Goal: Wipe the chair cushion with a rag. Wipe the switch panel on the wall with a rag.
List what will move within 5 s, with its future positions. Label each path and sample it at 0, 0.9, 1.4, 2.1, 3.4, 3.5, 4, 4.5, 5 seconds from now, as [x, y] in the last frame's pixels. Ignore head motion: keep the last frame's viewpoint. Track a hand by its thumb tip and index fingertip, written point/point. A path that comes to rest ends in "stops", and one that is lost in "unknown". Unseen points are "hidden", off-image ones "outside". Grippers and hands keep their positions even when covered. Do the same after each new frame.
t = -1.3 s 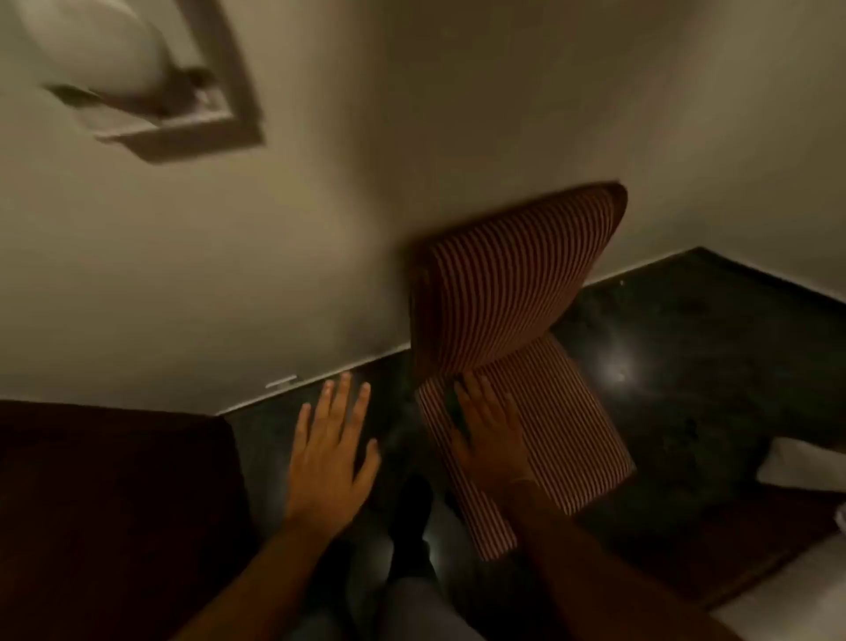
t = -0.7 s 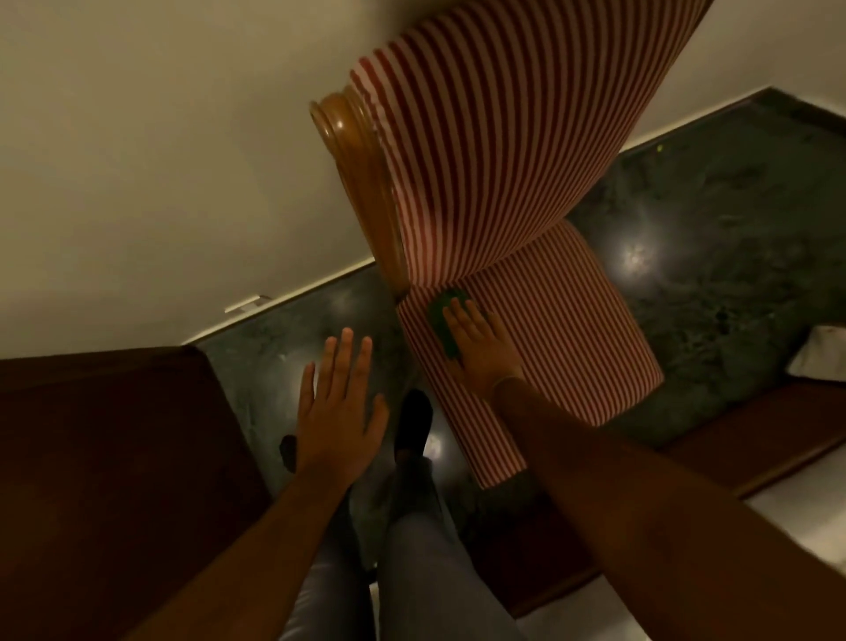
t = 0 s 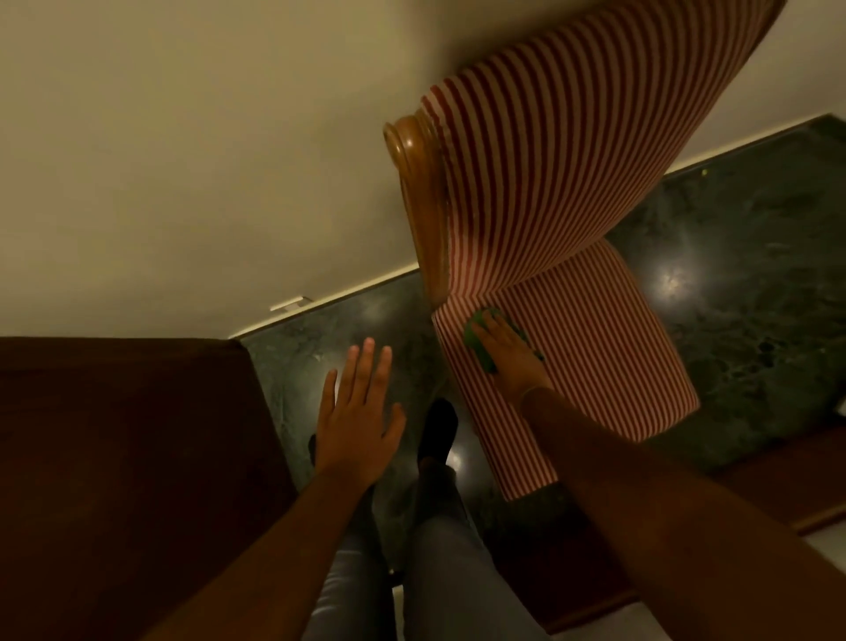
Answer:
green rag: [493, 338] outside hidden hidden hidden hidden hidden hidden hidden

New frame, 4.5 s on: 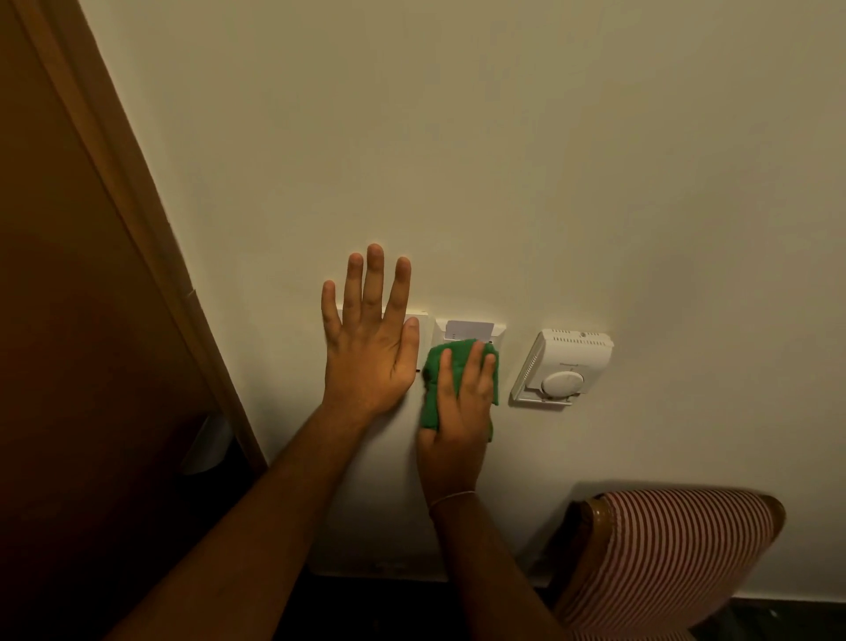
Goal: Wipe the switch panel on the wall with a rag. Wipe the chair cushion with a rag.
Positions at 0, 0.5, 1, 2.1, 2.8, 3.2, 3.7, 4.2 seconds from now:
green rag: [459, 382] [469, 382] [465, 375] [492, 397] [488, 391] [444, 389] [511, 547] outside
left hand: [408, 317]/[391, 256] [407, 317]/[390, 256] [408, 317]/[390, 256] [412, 315]/[393, 257] [410, 316]/[391, 257] [409, 320]/[393, 258] [449, 518]/[428, 452] outside/[500, 589]
right hand: [440, 404]/[461, 353] [452, 404]/[471, 352] [449, 397]/[468, 345] [474, 422]/[496, 368] [471, 416]/[490, 364] [421, 416]/[443, 356] [513, 598]/[495, 528] outside/[587, 635]

